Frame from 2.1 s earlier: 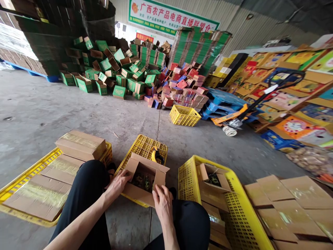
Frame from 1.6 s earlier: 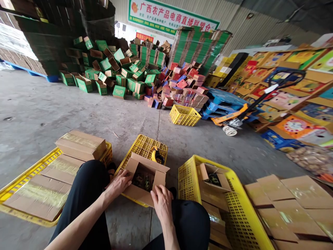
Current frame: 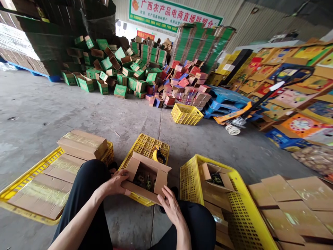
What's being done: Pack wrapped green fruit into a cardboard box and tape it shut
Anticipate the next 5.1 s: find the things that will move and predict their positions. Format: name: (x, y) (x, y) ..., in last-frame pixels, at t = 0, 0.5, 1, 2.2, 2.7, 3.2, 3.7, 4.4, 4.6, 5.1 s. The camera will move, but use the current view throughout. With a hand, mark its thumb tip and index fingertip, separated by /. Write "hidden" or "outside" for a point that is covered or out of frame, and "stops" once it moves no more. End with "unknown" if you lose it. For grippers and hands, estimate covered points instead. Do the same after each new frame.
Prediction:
left hand: (128, 194)/(129, 178) (118, 187)/(130, 176) (125, 186)/(130, 166) (126, 173)/(126, 164) (126, 171)/(127, 161) (126, 171)/(127, 162) (126, 175)/(127, 169) (127, 172)/(127, 168) (127, 171)/(128, 166) (127, 170)/(128, 161)
right hand: (160, 196)/(160, 188) (160, 206)/(162, 187) (161, 196)/(166, 181) (161, 188)/(167, 180) (164, 186)/(166, 181) (164, 188)/(165, 182) (168, 185)/(164, 185) (167, 191)/(167, 183) (168, 192)/(167, 180) (165, 191)/(164, 180)

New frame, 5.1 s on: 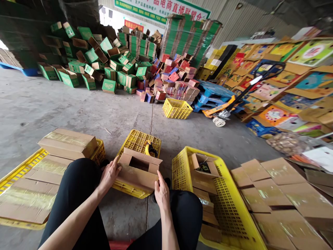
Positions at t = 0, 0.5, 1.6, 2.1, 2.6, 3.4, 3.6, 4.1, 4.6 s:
left hand: (120, 166)/(120, 157) (120, 166)/(124, 163) (119, 177)/(125, 165) (119, 176)/(127, 163) (119, 177)/(127, 165) stops
right hand: (157, 181)/(156, 171) (156, 182)/(153, 173) (152, 186)/(153, 172) (152, 185)/(152, 172) (152, 186)/(150, 172) (150, 186)/(149, 174) (149, 186)/(149, 174) (148, 186)/(149, 174) (153, 170)/(162, 159)

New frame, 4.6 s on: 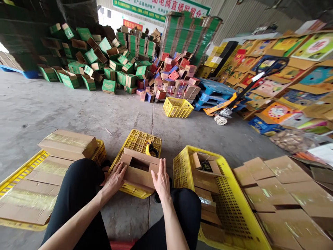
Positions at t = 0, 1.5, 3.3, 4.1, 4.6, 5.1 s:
left hand: (121, 179)/(126, 166) (124, 150)/(126, 150) (122, 157)/(121, 157) (121, 159)/(122, 159) (121, 159)/(122, 159) (122, 164)/(123, 160)
right hand: (153, 170)/(162, 159) (158, 166)/(161, 160) (163, 170)/(159, 165) (159, 172)/(157, 170) stops

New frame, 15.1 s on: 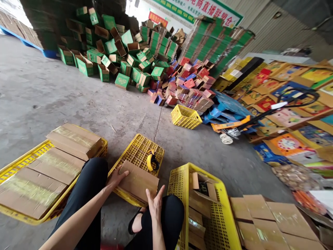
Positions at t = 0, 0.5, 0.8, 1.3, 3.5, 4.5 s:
right hand: (147, 187)/(161, 182) (150, 189)/(154, 184) (151, 186)/(157, 183) (150, 179)/(154, 182) (134, 198)/(141, 174) (133, 198)/(141, 175)

